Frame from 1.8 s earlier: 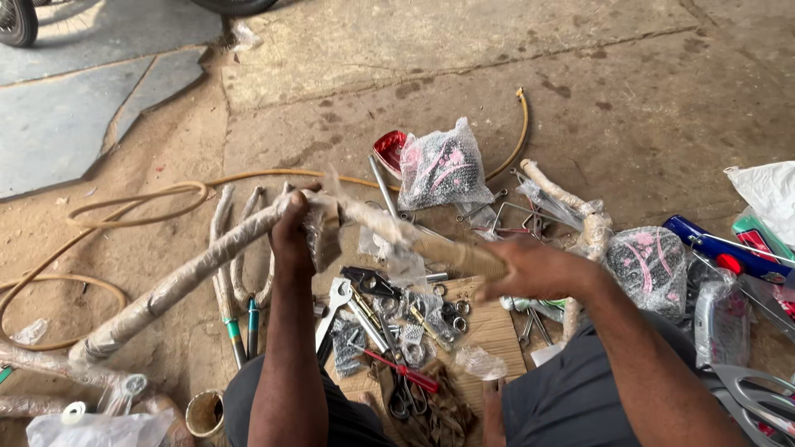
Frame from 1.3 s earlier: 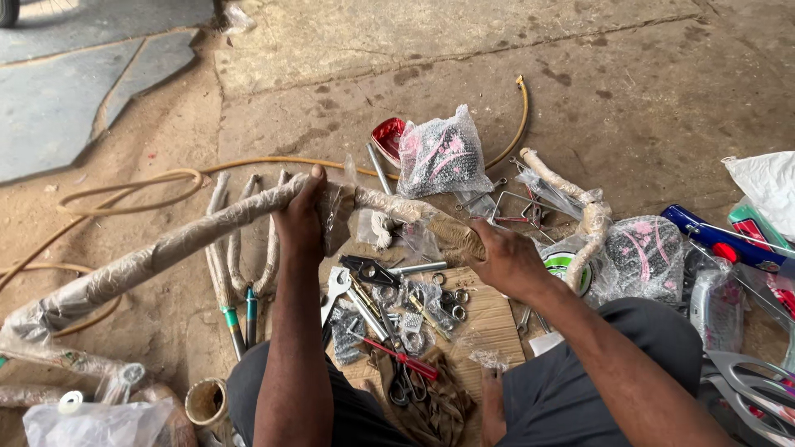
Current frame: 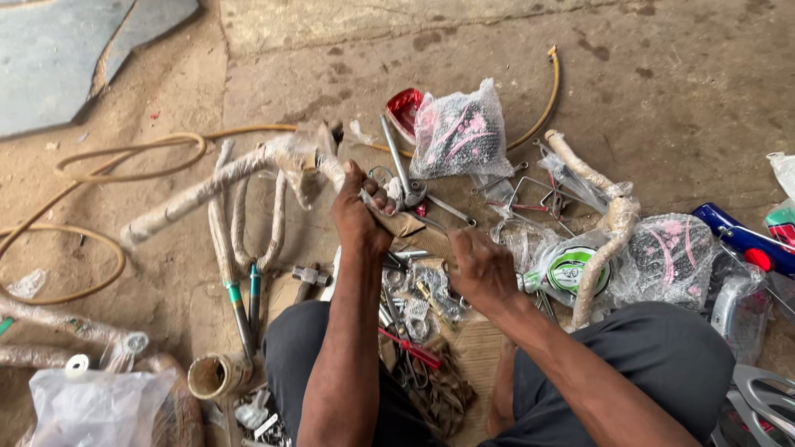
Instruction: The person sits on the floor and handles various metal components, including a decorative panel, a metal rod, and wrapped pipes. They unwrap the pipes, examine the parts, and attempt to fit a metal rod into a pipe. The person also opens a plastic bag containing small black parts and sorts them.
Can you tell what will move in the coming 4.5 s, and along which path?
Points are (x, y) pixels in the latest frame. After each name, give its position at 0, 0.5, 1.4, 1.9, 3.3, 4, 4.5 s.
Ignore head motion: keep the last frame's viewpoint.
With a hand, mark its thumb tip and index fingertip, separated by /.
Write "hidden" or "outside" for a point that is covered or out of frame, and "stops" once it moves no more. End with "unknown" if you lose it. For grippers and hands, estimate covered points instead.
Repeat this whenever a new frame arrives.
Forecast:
wrapped chrome bicycle handlebar: (304, 154) (286, 168) (339, 167) (295, 177) (260, 171) (299, 181) (275, 191)
brown paper wrapping strip: (420, 235) (409, 251) (411, 298) (407, 251) (392, 238) (407, 259) (397, 254)
left hand: (343, 165)/(359, 179) (313, 179)/(327, 191) (372, 196)/(376, 210) (323, 178)/(328, 190) (297, 173)/(304, 186) (334, 181)/(336, 194) (309, 184)/(315, 195)
right hand: (452, 260)/(447, 232) (487, 272)/(485, 258) (462, 346)/(439, 340) (502, 284)/(495, 273) (481, 254)/(481, 248) (460, 309)/(453, 303) (465, 327)/(460, 333)

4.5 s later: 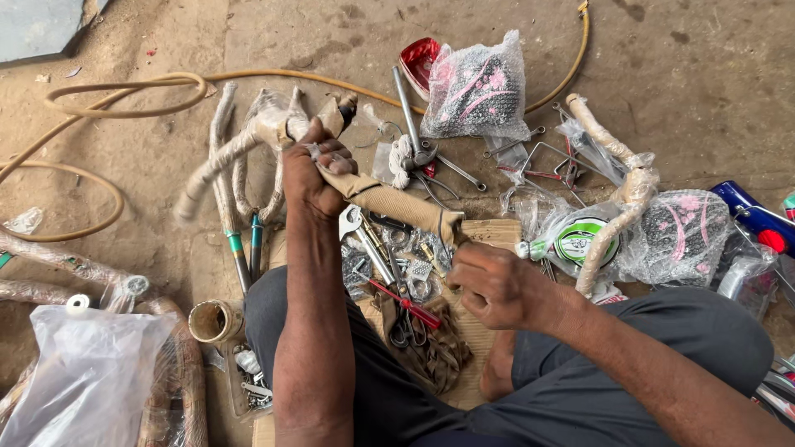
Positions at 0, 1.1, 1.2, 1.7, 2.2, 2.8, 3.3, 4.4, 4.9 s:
wrapped chrome bicycle handlebar: (281, 125) (296, 120) (289, 127) (356, 109) (292, 124) (353, 88) (374, 165) (306, 114) (276, 135)
black rubber handlebar grip: hidden (439, 192) (432, 187) (484, 217) (440, 163) (493, 230) (524, 213) (407, 289) (421, 300)
brown paper wrapping strip: (404, 206) (411, 216) (412, 213) (483, 142) (436, 297) (466, 302) stops
left hand: (317, 122)/(323, 134) (345, 113)/(347, 129) (334, 116)/(337, 131) (417, 147)/(422, 156) (348, 118)/(353, 127) (315, 120)/(286, 118) (369, 157)/(381, 165) (293, 88)/(292, 98) (256, 114)/(263, 128)
right hand: (471, 280)/(466, 285) (442, 242)/(446, 246) (445, 226)/(453, 236) (538, 100)/(510, 105) (429, 330)/(397, 316) (475, 252)/(477, 241) (514, 241)/(512, 223) (391, 302)/(374, 295) (375, 313)/(381, 278)

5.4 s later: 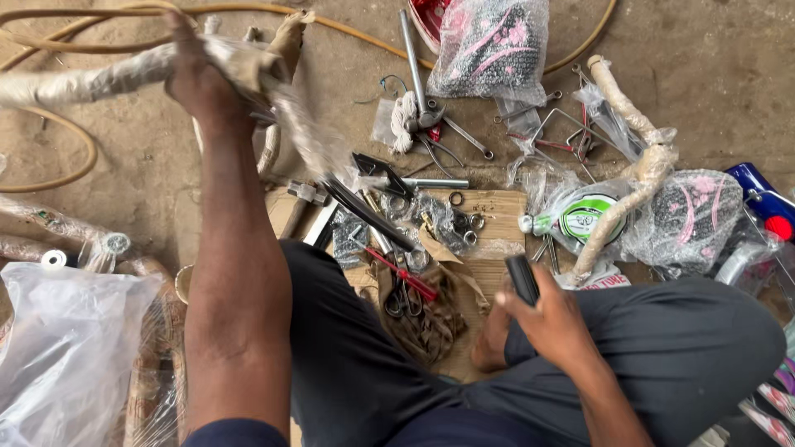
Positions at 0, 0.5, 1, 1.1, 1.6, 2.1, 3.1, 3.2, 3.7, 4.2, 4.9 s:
wrapped chrome bicycle handlebar: (236, 68) (366, 149) (358, 133) (355, 123) (345, 118) (368, 118) (336, 165) (339, 164) (347, 199) (327, 195) (335, 176)
black rubber handlebar grip: (523, 281) (442, 269) stops
brown paper wrapping strip: hidden hidden hidden hidden hidden hidden (414, 188) (417, 191) (450, 229) (442, 198) (445, 202)
clear plastic wrapping strip: hidden hidden hidden hidden hidden hidden hidden hidden (490, 249) (489, 209) (482, 183)
left hand: (176, 21)/(202, 45) (395, 155)/(395, 155) (404, 153)/(406, 161) (399, 145)/(400, 155) (373, 142)/(385, 153) (400, 169)/(424, 156) (381, 177)/(379, 182) (388, 174)/(384, 179) (404, 212)/(392, 199) (404, 198)/(399, 193) (410, 197)/(405, 192)
right hand: (502, 298)/(517, 282) (521, 225)/(540, 191) (507, 271)/(492, 243) (494, 271)/(484, 243) (452, 274)/(442, 258) (464, 269)/(471, 214) (445, 224)/(444, 206) (452, 220)/(449, 203) (487, 274)/(482, 222) (485, 222)/(488, 190) (506, 178)/(496, 179)

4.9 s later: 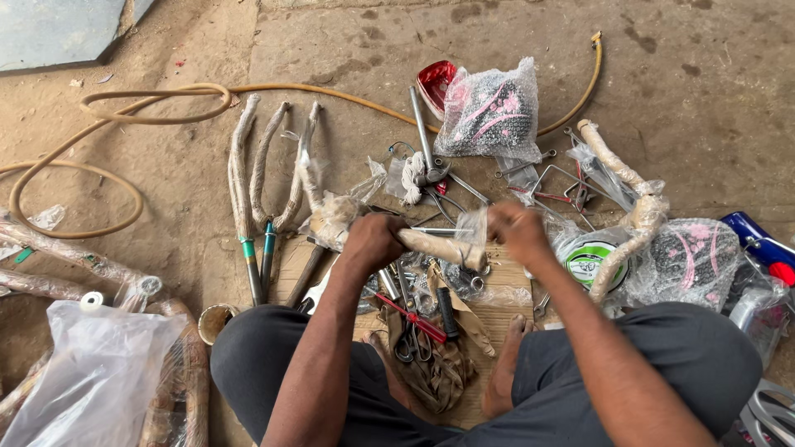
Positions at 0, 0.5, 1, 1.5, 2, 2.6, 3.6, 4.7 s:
wrapped chrome bicycle handlebar: (342, 223) (341, 225) (347, 231) (342, 231) (361, 238) (330, 257) (352, 250) (343, 247)
brown paper wrapping strip: (441, 247) (442, 240) (460, 254) (444, 249) (441, 263) (419, 218) (461, 250) (444, 244)
clear plastic wrapping strip: (472, 228) (472, 207) (465, 207) hidden hidden hidden (464, 328) (464, 328)
left hand: (409, 242)/(405, 238) (411, 247)/(407, 230) (416, 257)/(412, 245) (405, 254)/(408, 240) (414, 269)/(417, 254) (391, 253)/(388, 241) (424, 232)/(418, 247) (398, 222)/(402, 247)
right hand: (495, 225)/(486, 226) (505, 185)/(501, 192) (497, 185)/(495, 183) (404, 284)/(404, 270) (473, 312)/(468, 306) (483, 283)/(486, 285) (477, 281)/(475, 252) (471, 256)/(471, 243)

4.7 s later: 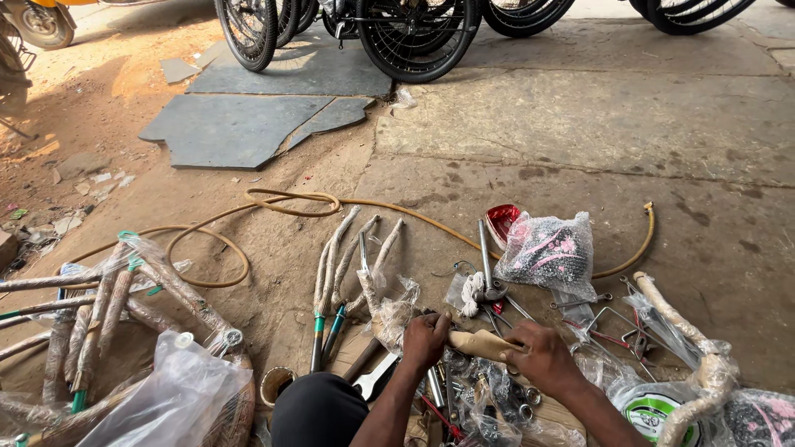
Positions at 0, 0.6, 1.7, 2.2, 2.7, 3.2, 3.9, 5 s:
wrapped chrome bicycle handlebar: (397, 323) (391, 327) (411, 333) (415, 324) (404, 325) (403, 318) (415, 314) (424, 298)
black rubber handlebar grip: hidden (493, 358) (504, 411) (504, 378) (503, 348) (487, 342) hidden (463, 382)
brown paper wrapping strip: (482, 345) (477, 380) (466, 379) (470, 364) outside stops
left hand: (446, 313)/(445, 336) (444, 323)/(440, 342) (458, 349)/(456, 347) (458, 332)/(457, 337) (443, 314)/(445, 318) (445, 306)/(444, 313) (443, 311)/(444, 312) (422, 328)/(425, 312)
right hand: (503, 353)/(505, 343) (511, 356)/(508, 357) (476, 361)/(465, 372) (467, 357)/(485, 370) (498, 404)/(498, 418) (494, 372)/(510, 371) (471, 400)/(474, 389) (437, 368)/(433, 361)

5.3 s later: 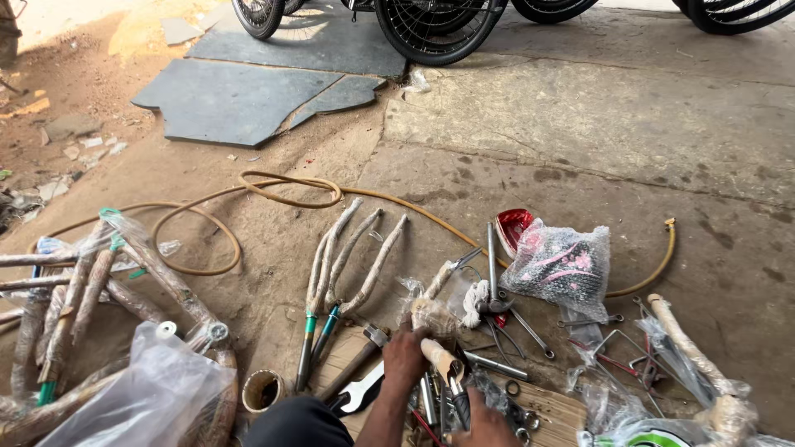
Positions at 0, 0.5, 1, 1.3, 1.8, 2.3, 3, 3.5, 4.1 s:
wrapped chrome bicycle handlebar: (429, 318) (414, 335) (420, 325) (417, 326) (396, 327) (406, 323) (386, 333) (401, 331) (439, 373)
black rubber handlebar grip: (463, 410) (442, 435) (452, 425) (450, 435) (426, 442) (446, 446) outside hidden hidden
left hand: (419, 353)/(433, 334) (419, 328)/(391, 312) (440, 318)/(402, 290) (437, 316)/(400, 304) (391, 292)/(392, 307) (402, 298)/(399, 303) (388, 300)/(376, 300) (392, 312)/(383, 317) (439, 335)/(433, 342)
right hand: (454, 436)/(472, 383) outside/(435, 399) (427, 429)/(436, 391) (430, 417)/(411, 402) (422, 441)/(406, 430) outside/(447, 419) outside outside/(504, 433) (573, 434)/(583, 418)

